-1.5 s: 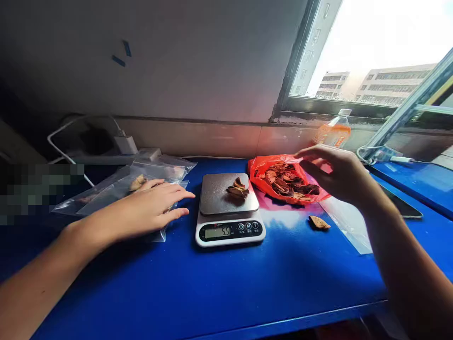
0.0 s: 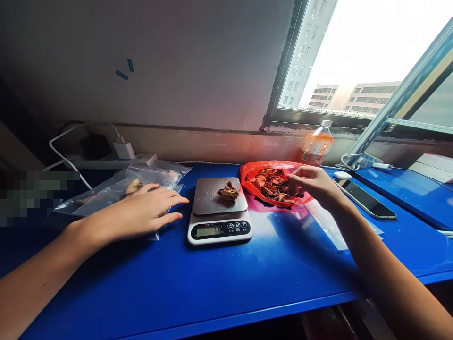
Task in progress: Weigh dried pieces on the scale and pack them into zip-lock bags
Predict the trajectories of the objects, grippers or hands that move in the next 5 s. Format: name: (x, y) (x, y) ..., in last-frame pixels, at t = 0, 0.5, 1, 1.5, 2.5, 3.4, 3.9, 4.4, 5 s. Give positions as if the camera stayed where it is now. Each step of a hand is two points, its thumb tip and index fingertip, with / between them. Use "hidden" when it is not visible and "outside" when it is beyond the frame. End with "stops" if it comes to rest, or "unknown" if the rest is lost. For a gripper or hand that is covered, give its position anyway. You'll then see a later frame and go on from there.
tan dried piece with dark back: (292, 179) (271, 176) (236, 206) (222, 203) stops
left hand: (182, 216)/(188, 205) (184, 213)/(189, 203) (184, 215)/(190, 205) (184, 215)/(189, 206) (187, 214)/(192, 205) (199, 215)/(206, 209) (195, 209)/(204, 205) (195, 207)/(201, 205) (213, 202)/(209, 200)
right hand: (285, 177)/(290, 183) (271, 186)/(270, 179) (245, 209)/(236, 209) (233, 201)/(224, 200) (329, 197)/(317, 193) (316, 191)/(315, 190) (294, 191)/(291, 186) (287, 198)/(286, 200) (292, 187)/(290, 182)

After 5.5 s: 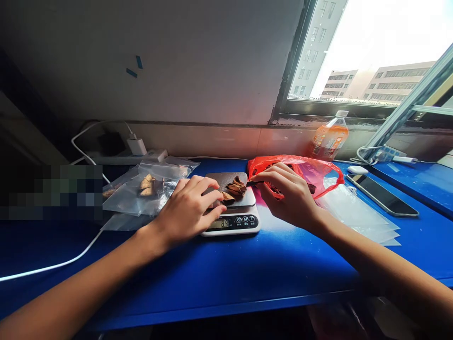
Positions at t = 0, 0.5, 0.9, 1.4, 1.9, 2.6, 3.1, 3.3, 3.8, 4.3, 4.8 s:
tan dried piece with dark back: (227, 196) (223, 201) (225, 192) (209, 187) (187, 172) (194, 180) (197, 185) (206, 189) (249, 173) (256, 163) (261, 167)
pale fan-shaped dried piece: (251, 183) (245, 187) (253, 179) (242, 193) (236, 202) (212, 201) (213, 193) stops
left hand: (222, 206)/(222, 201) (220, 206)/(221, 203) (223, 197)/(223, 198) (205, 188)/(210, 187) (182, 172)/(192, 170) (191, 178)/(197, 180) (195, 182)/(201, 185) (202, 185)/(209, 185) unknown
right hand: (262, 185)/(252, 186) (258, 189)/(250, 189) (263, 181)/(257, 181) (254, 200)/(244, 197) (250, 209)/(235, 209) (225, 207)/(215, 209) (251, 186)/(248, 190) (244, 190)/(241, 189) (254, 181)/(257, 183) (260, 170)/(265, 173) (265, 172)/(269, 175)

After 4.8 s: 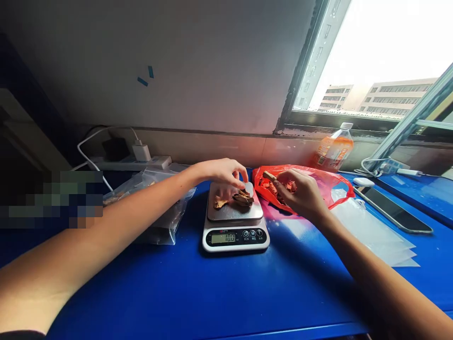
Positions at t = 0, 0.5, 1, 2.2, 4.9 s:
clear zip-lock bag: hidden hidden hidden (377, 232) (364, 204)
tan dried piece with dark back: (270, 177) (244, 190) stops
small dark dried piece: (241, 190) (220, 164) (208, 188) hidden hidden
left hand: (242, 188)/(244, 185) (220, 166)/(221, 165) (199, 192)/(203, 187) (209, 206)/(215, 207) (206, 210)/(212, 210)
right hand: (274, 183)/(278, 186) (255, 190)/(251, 190) (263, 192)/(258, 192) (307, 175)/(307, 172) (369, 179)/(370, 174)

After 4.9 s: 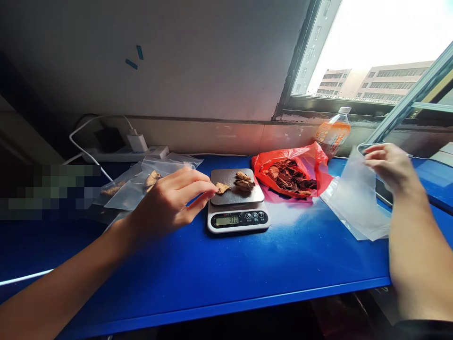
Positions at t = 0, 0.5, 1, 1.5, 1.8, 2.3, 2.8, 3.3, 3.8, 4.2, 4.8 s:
clear zip-lock bag: (356, 187) (399, 111) (187, 240) (205, 244) (203, 263) (198, 260) (198, 261) (203, 250) (204, 251) (204, 253) (206, 256)
left hand: (209, 193)/(215, 193) (206, 191)/(213, 191) (190, 163)/(201, 166) (207, 214)/(218, 202) (225, 211)/(234, 200) (231, 216)/(232, 218) (230, 214)/(231, 216) (231, 218)/(233, 223) (232, 221)/(235, 225) (232, 224)/(234, 227) (235, 228)/(237, 230)
right hand: (362, 162)/(364, 158) (379, 139)/(419, 122) (250, 214)/(254, 204) (247, 221)/(244, 205) (243, 221)/(242, 211) (241, 224)/(241, 218) (240, 223)/(243, 216) (235, 227)/(236, 210) (236, 223)/(240, 207) (242, 223)/(241, 209) (241, 221)/(244, 213)

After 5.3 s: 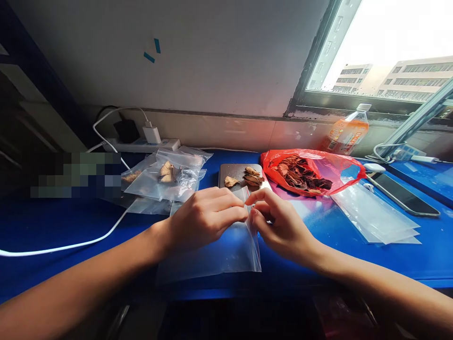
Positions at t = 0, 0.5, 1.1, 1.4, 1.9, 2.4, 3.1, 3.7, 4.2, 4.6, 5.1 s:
clear zip-lock bag: (211, 244) (209, 243) (211, 231) (182, 191) (180, 195) (180, 196) (182, 200) (190, 202) (192, 205) (193, 206) (198, 202)
small pile of dried brown pieces: (253, 178) (253, 178) (253, 178) (253, 178) (237, 179) (240, 160) (244, 171) (251, 144) (213, 144) (213, 156) (205, 195)
left hand: (242, 214)/(248, 221) (236, 211)/(245, 218) (240, 271)/(266, 200) (216, 186)/(200, 126) (213, 186)/(199, 131) (213, 179)/(197, 132) (219, 185)/(202, 139) (226, 198)/(209, 146) (233, 200)/(202, 144) (229, 193)/(196, 140) (233, 204)/(194, 140)
right hand: (252, 218)/(249, 210) (247, 221)/(240, 216) (240, 250)/(244, 215) (241, 191)/(243, 158) (225, 183)/(227, 182) (241, 151)/(242, 160) (239, 167)/(242, 173) (249, 130)/(251, 146) (215, 122)/(220, 147) (213, 132)/(218, 152) (230, 189)/(235, 200)

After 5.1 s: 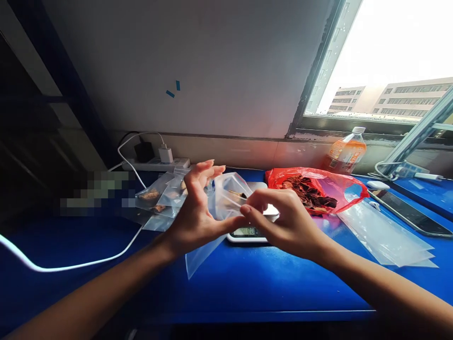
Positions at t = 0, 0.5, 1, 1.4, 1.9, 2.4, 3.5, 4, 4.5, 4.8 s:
clear zip-lock bag: (216, 219) (236, 237) (246, 233) (259, 261) (261, 262) (251, 264) (191, 177) (189, 178) (194, 182) (194, 182)
small pile of dried brown pieces: (223, 213) (235, 266) (249, 265) (259, 286) (262, 286) (254, 291) (194, 199) (195, 187) (188, 186) (188, 186)
left hand: (246, 222)/(212, 165) (231, 185)/(228, 185) (225, 188)/(224, 195) (239, 210)/(241, 214) (240, 212)/(241, 217) (233, 200)/(234, 209) (164, 146)/(164, 146) (201, 176)/(194, 152) (197, 190)/(194, 164) (196, 190)/(194, 165)
right hand: (244, 208)/(247, 218) (263, 196)/(268, 204) (269, 192)/(271, 186) (253, 212)/(247, 195) (254, 216)/(244, 197) (257, 206)/(248, 194) (328, 170)/(325, 171) (307, 185)/(307, 191) (305, 180)/(306, 187) (295, 187)/(292, 186)

